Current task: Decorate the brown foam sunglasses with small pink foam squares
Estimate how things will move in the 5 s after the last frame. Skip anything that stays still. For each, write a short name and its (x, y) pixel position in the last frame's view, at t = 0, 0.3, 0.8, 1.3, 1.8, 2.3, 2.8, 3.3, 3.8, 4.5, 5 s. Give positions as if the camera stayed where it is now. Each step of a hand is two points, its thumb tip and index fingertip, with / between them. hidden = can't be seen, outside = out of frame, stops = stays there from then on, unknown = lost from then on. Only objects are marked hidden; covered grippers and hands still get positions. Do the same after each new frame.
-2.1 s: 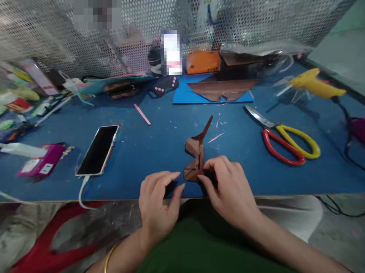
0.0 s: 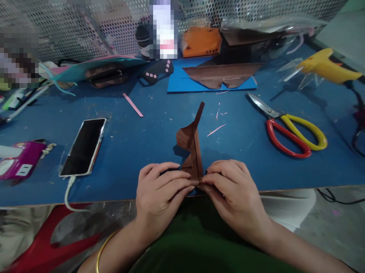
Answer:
left hand: (189, 181)/(195, 184) (188, 179)/(193, 181) (188, 176)/(189, 181) (190, 175)/(188, 180) (189, 176)/(189, 179) (194, 177)/(195, 182) (193, 173)/(193, 182) (192, 174)/(192, 183) (189, 178)/(189, 182) (188, 182)/(195, 181) (194, 196)/(197, 183)
right hand: (207, 180)/(202, 183) (207, 177)/(207, 184) (203, 174)/(209, 181) (204, 171)/(205, 166) (203, 174)/(204, 177) (209, 178)/(209, 187) (208, 175)/(212, 177) (206, 172)/(213, 170) (202, 174)/(213, 171) (200, 170)/(212, 171) (202, 171)/(212, 171)

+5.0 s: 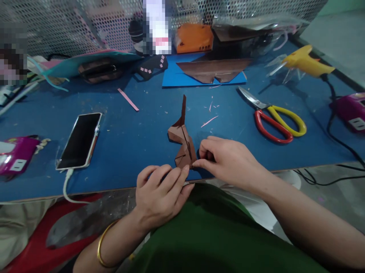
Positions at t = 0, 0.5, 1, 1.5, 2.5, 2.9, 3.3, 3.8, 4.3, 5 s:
brown foam sunglasses: (185, 143) (184, 140) (186, 142) (185, 142) (181, 143) (171, 138) (169, 107) (180, 107) (186, 105) (183, 106)
left hand: (189, 181)/(191, 169) (195, 188)/(194, 172) (196, 183)/(194, 167) (194, 183)/(194, 167) (185, 186)/(190, 170) (152, 129)/(143, 112) (153, 91)/(157, 98) (164, 100)/(166, 102) (168, 103)/(168, 105) (165, 104)/(164, 102)
right hand: (196, 159)/(205, 159) (198, 158)/(204, 158) (198, 161)/(204, 159) (198, 162)/(204, 160) (194, 160)/(198, 164) (202, 152)/(211, 160) (214, 106)/(214, 90) (213, 93)/(205, 111) (220, 91)/(206, 92) (226, 101)/(219, 83)

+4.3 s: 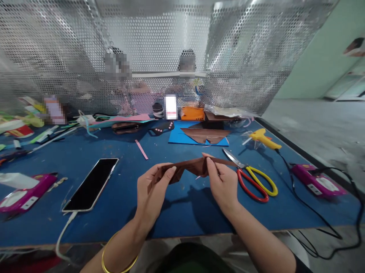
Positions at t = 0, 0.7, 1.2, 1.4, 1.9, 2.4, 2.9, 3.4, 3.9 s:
brown foam sunglasses: (187, 166) (185, 170) (185, 168) (185, 166) (181, 174) (184, 171) (187, 169) (191, 170) (199, 183)
left hand: (176, 166)/(175, 165) (174, 167)/(174, 166) (173, 166)/(173, 165) (173, 165)/(171, 160) (179, 167)/(180, 172) (186, 171)/(183, 176) (197, 184)/(192, 197) (199, 184)/(192, 197) (205, 209)/(192, 220)
right hand: (209, 160)/(201, 157) (212, 169)/(207, 160) (210, 167)/(206, 162) (213, 166)/(209, 161) (203, 193)/(195, 185) (195, 199)/(193, 194) (195, 194)/(197, 199) (197, 193)/(197, 198) (210, 208)/(205, 217)

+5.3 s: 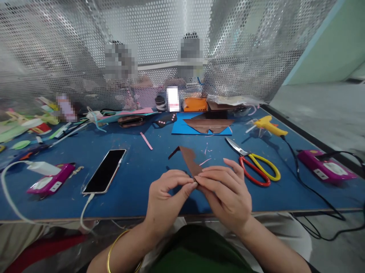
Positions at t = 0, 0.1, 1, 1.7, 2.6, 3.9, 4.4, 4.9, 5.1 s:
brown foam sunglasses: (190, 161) (189, 164) (186, 172) (201, 159) (202, 158) (198, 156) (199, 167) (192, 177) (189, 179)
left hand: (195, 184)/(198, 187) (195, 185)/(198, 186) (194, 183)/(196, 185) (186, 177)/(185, 174) (181, 165)/(182, 169) (163, 155)/(168, 160) (185, 165)/(184, 167) (186, 166)/(185, 175) (184, 168)/(183, 177)
right hand: (200, 181)/(196, 182) (201, 180)/(196, 181) (204, 178)/(198, 183) (198, 172)/(200, 174) (196, 169)/(194, 169) (217, 158)/(218, 156) (209, 161)/(208, 155) (191, 168)/(193, 172) (188, 172)/(191, 175)

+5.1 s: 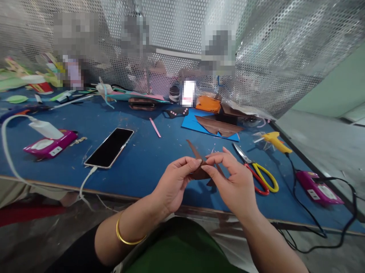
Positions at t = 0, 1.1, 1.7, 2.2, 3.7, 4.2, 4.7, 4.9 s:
brown foam sunglasses: (205, 171) (202, 178) (202, 180) (208, 179) (200, 172) stops
left hand: (204, 159)/(199, 168) (208, 171)/(202, 181) (206, 166)/(198, 178) (204, 176)/(208, 178) (178, 166)/(181, 162) (180, 169)/(180, 172) (182, 172)/(186, 171) (181, 184)/(185, 178)
right hand: (204, 165)/(207, 167) (207, 173)/(206, 169) (206, 174)/(207, 177) (211, 171)/(209, 175) (184, 160)/(183, 164) (201, 166)/(202, 160) (200, 173)/(195, 176) (197, 180)/(193, 181)

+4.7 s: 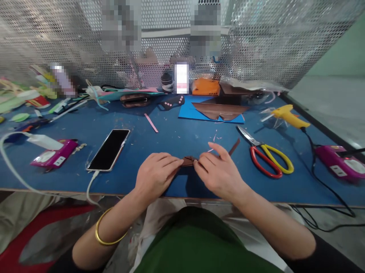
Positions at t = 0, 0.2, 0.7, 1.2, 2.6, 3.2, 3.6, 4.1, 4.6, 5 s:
left hand: (180, 167)/(185, 165) (181, 178)/(185, 171) (182, 182)/(184, 174) (181, 184)/(185, 173) (181, 183)/(185, 170) (182, 184)/(187, 172) (183, 182)/(187, 171) (184, 182)/(188, 171) stops
right hand: (200, 164)/(195, 168) (198, 172)/(195, 173) (189, 179)/(183, 169) (192, 180)/(183, 170) (187, 191)/(184, 172) (186, 190)/(184, 171) (188, 188)/(184, 170) (188, 189)/(184, 171) (194, 187)/(186, 171) (193, 186)/(187, 171)

